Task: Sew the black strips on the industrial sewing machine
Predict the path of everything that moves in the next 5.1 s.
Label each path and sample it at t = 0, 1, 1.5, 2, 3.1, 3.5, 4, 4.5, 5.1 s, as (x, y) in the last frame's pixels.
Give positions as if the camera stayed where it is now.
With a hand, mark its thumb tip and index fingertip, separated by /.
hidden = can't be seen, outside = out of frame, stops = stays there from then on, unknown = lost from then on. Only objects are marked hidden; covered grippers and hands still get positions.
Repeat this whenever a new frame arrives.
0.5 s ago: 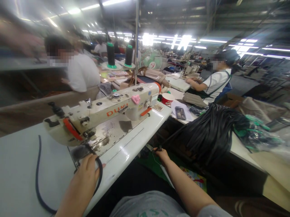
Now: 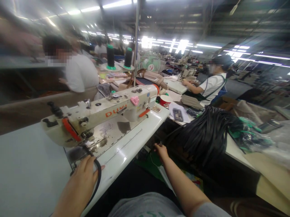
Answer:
black strip: (98, 169) (104, 163) (107, 164) (106, 164) (70, 138) (67, 134) (63, 129) (65, 124) (68, 120)
black strip: hidden hidden hidden (141, 131) (119, 142) (119, 143) (121, 146) (107, 158) (94, 159)
small thread snips: (161, 145) (169, 136) hidden hidden (128, 140) (128, 140) (128, 144) (117, 161) (104, 161)
left hand: (100, 166)/(95, 157) (99, 166)/(101, 154) (97, 166)/(102, 154) (90, 164)/(98, 153) (95, 159)/(95, 156) (89, 158)/(92, 153) (88, 157)/(90, 149) (78, 148)/(78, 141) (82, 135)/(77, 127)

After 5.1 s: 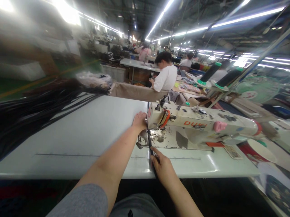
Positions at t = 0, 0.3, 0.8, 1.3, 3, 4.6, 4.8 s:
black strip: (148, 108) (148, 107) (148, 108) (141, 106) (114, 118) hidden hidden
black strip: (151, 148) (150, 144) (150, 145) (151, 143) (148, 133) (147, 126) (148, 129)
small thread snips: (156, 157) (156, 154) (156, 155) (159, 155) (147, 149) hidden hidden
left hand: (149, 124)/(148, 116) (147, 125)/(150, 121) (146, 124)/(149, 123) (144, 115)/(142, 117) (102, 143)/(104, 147) unknown
right hand: (152, 155)/(150, 147) (152, 153)/(150, 146) (152, 152)/(150, 145) (155, 152)/(155, 146) (148, 149)/(149, 143) (150, 152)/(150, 140) (150, 151)/(151, 142)

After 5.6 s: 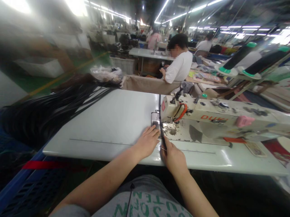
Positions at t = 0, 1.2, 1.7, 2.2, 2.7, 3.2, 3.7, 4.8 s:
black strip: (161, 128) (160, 108) (160, 106) (160, 105) (154, 104) (148, 104) (146, 108) (148, 113)
left hand: (158, 139)/(161, 133) (163, 143)/(162, 131) (161, 136)/(162, 128) (158, 129)/(160, 127) (160, 119)/(163, 115) (157, 124)/(157, 124) (155, 127)/(157, 127) (161, 135)/(161, 133)
right hand: (164, 146)/(165, 136) (168, 143)/(166, 144) (169, 145)/(166, 144) (169, 146)/(166, 145) (170, 146)/(167, 146) (170, 148)/(167, 146) (170, 147)/(166, 146) (171, 149)/(167, 147)

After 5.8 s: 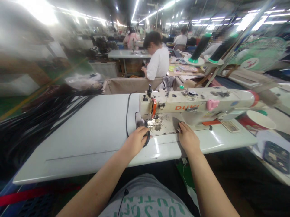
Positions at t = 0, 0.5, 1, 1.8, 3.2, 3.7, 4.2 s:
black strip: (127, 124) (127, 117) (128, 118) (134, 131) (129, 135) (126, 140) (122, 145)
small thread snips: (179, 130) hidden hidden (179, 128) hidden hidden (210, 159)
left hand: (149, 135)/(151, 130) (135, 124)/(136, 126) (133, 123)/(134, 127) (147, 135)/(145, 126) (156, 144)/(151, 138) unknown
right hand: (181, 130)/(178, 122) (152, 140)/(143, 132) (152, 142)/(147, 132) (181, 127)/(179, 118) unknown

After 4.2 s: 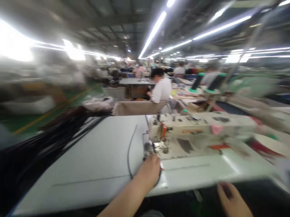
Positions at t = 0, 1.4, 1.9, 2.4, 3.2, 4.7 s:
black strip: (130, 169) (158, 182) (162, 175) (160, 172) (150, 136) (148, 124)
small thread snips: (227, 192) hidden hidden hidden (248, 194) (177, 184)
left hand: (160, 166)/(159, 161) (161, 167)/(160, 161) (155, 161)/(159, 158) (155, 161)/(159, 157) (157, 161)/(158, 159) (149, 150)/(152, 145)

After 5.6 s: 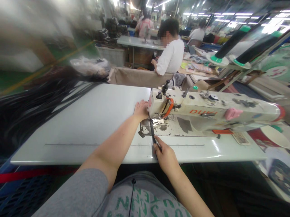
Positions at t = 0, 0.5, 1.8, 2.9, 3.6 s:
black strip: (150, 96) (150, 97) (133, 100) (112, 108) (97, 101)
black strip: (153, 136) (153, 135) (152, 128) (150, 124) (153, 114)
small thread snips: (158, 145) (158, 145) (157, 144) (131, 133) hidden
left hand: (151, 112)/(150, 103) (150, 113)/(151, 108) (139, 109)/(138, 111) (119, 132)/(118, 131) (68, 126)/(71, 123)
right hand: (156, 144)/(154, 136) (156, 144)/(154, 135) (153, 140)/(150, 137) (132, 131)/(132, 138) (154, 139)/(153, 130)

